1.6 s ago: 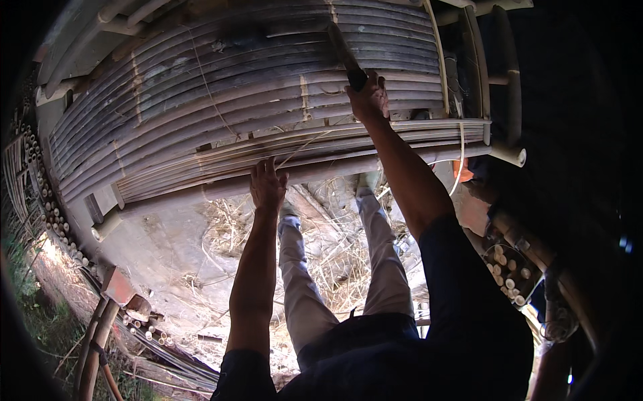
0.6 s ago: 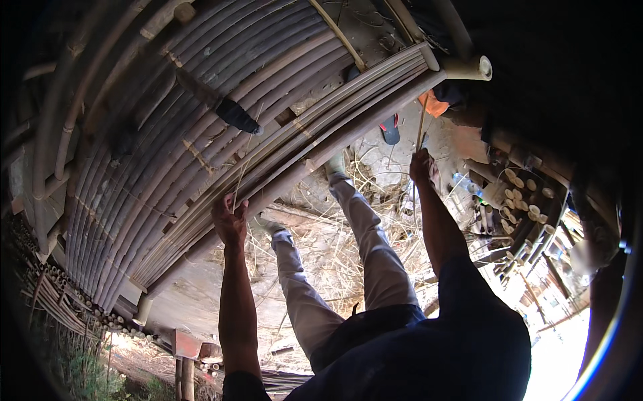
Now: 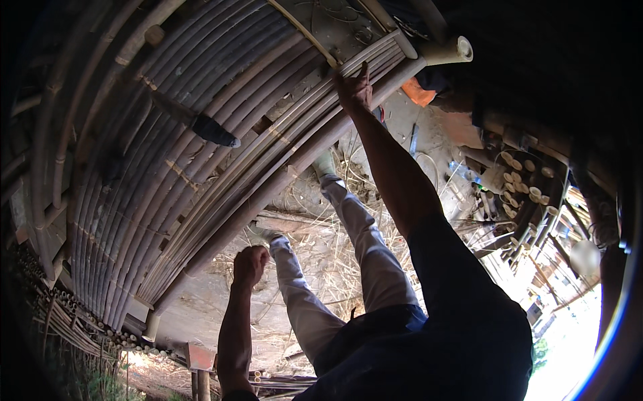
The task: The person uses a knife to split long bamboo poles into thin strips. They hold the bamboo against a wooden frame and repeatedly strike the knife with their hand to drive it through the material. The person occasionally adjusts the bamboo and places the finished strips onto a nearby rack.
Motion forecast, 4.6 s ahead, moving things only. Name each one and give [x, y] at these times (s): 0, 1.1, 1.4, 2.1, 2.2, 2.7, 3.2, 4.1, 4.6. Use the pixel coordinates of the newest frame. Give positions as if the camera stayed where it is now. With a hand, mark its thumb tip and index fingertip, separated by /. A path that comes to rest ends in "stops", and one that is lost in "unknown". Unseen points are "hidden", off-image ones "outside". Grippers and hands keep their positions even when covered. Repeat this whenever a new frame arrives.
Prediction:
bundle of pale bamboo slats: [256, 155] [262, 157] [263, 157] [264, 160] [262, 161] [264, 163] [264, 167] [264, 179] [260, 172]
left hand: [266, 259]/[264, 258] [202, 214]/[199, 225] [203, 211]/[201, 223] [192, 226]/[170, 232] [197, 224]/[171, 230] [196, 234]/[169, 239] [177, 257]/[163, 259] [176, 262]/[158, 262] [181, 262]/[158, 258]
right hand: [338, 77]/[366, 62] [321, 74]/[342, 57] [322, 74]/[346, 59] [317, 94]/[339, 65] [310, 107]/[324, 74] [303, 109]/[312, 78] [307, 112]/[318, 78] [314, 109]/[324, 77] [315, 108]/[323, 75]

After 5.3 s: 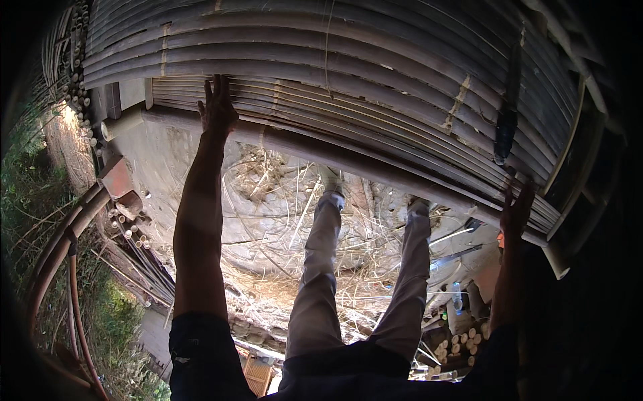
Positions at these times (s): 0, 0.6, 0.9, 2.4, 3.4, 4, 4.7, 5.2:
large knife with black handle: [509, 103] [509, 103] [509, 103] [509, 103] [509, 103] [509, 103] [509, 103] [515, 163]
bundle of pale bamboo slats: [357, 125] [360, 110] [415, 145] [483, 188] [483, 188] [466, 170] [455, 164] [362, 127]
left hand: [223, 106]/[223, 74] [234, 105]/[229, 68] [276, 145]/[266, 123] [579, 183]/[575, 155] [578, 183]/[578, 172] [436, 153]/[418, 121] [427, 146]/[411, 119] [276, 97]/[268, 94]
right hand: [510, 191]/[529, 181] [510, 193]/[531, 184] [500, 185]/[522, 178] [549, 193]/[551, 193] [556, 196]/[553, 195] [536, 184]/[544, 182] [520, 176]/[538, 171] [486, 183]/[500, 185]

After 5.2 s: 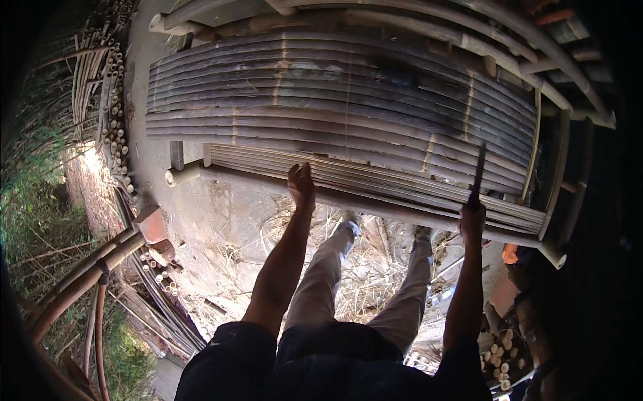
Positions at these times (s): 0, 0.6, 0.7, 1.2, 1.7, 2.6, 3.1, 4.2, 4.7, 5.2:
large knife with black handle: [477, 180] [430, 327] [416, 324] [398, 327] [381, 287] [384, 258] [365, 317] [317, 320] [356, 339] [346, 391]
long split bamboo strip: [327, 153] [313, 190] [306, 209] [354, 199] [333, 182] [379, 187] [386, 215] [373, 240] [366, 283] [352, 365]
left hand: [311, 164]/[304, 162] [279, 185]/[288, 183] [267, 207]/[277, 203] [291, 188]/[296, 183] [314, 165]/[302, 154] [310, 167]/[300, 142] [343, 202]/[342, 188] [336, 230]/[335, 223] [316, 291]/[308, 286] [282, 332]/[275, 320]
right hand: [461, 202]/[474, 201] [413, 326]/[407, 337] [402, 318]/[396, 328] [384, 318]/[385, 315] [361, 289]/[368, 289] [352, 261]/[357, 267] [340, 322]/[345, 327] [300, 330]/[309, 334] [342, 333]/[339, 331] [332, 393]/[332, 375]

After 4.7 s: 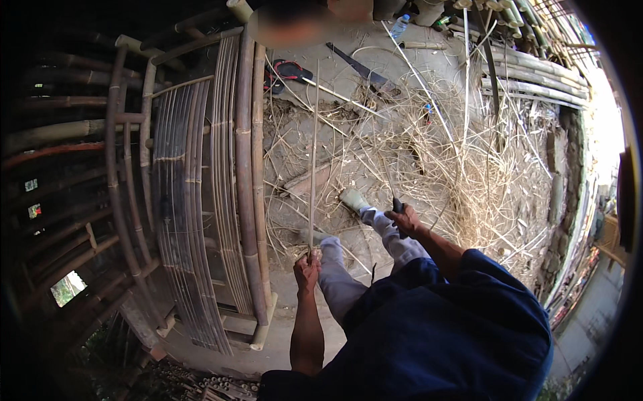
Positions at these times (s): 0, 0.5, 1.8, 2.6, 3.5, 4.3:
large knife with black handle: [394, 195] [332, 248] [471, 253] [473, 375] [524, 374] [429, 306]
long split bamboo strip: [312, 200] [308, 240] outside hidden hidden hidden
left hand: [315, 253]/[316, 258] [307, 300]/[315, 300] unknown
right hand: [385, 215]/[396, 215] [316, 276]/[311, 267] [467, 281]/[469, 263] [479, 361]/[492, 353] [498, 363]/[521, 347] [438, 312]/[446, 292]

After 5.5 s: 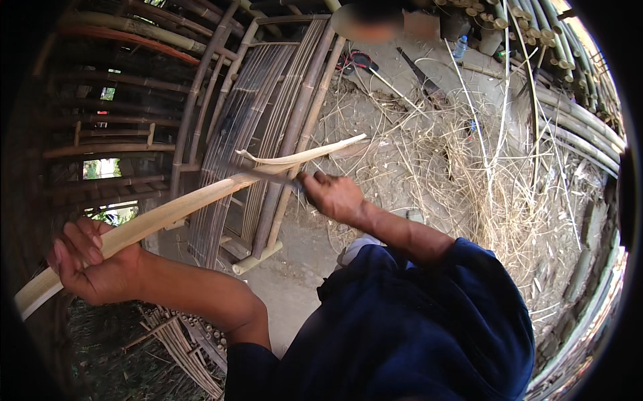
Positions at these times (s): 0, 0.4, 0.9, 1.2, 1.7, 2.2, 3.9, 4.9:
large knife with black handle: [273, 177] [304, 193] [300, 186] [320, 179] [310, 180] [321, 181] [324, 170] [363, 163]
long split bamboo strip: [201, 197] [242, 221] [248, 226] [255, 201] [252, 193] [265, 188] hidden hidden
right hand: [324, 182]/[322, 170] [326, 213]/[323, 200] [327, 213]/[328, 201] [325, 204]/[331, 194] [327, 199]/[329, 195] [329, 188]/[334, 186] [341, 178]/[344, 175] [374, 170]/[377, 173]

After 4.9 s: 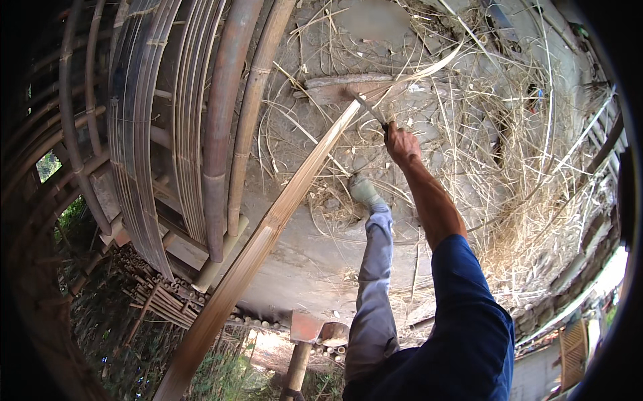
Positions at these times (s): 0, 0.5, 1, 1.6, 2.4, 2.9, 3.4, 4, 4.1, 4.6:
large knife with black handle: [373, 113] [377, 129] [467, 163] [581, 289] [520, 322] outside hidden hidden hidden hidden
right hand: [393, 131]/[396, 134] [352, 143]/[357, 151] [449, 173]/[441, 173] [554, 317]/[557, 305] [499, 331]/[498, 328] outside unknown

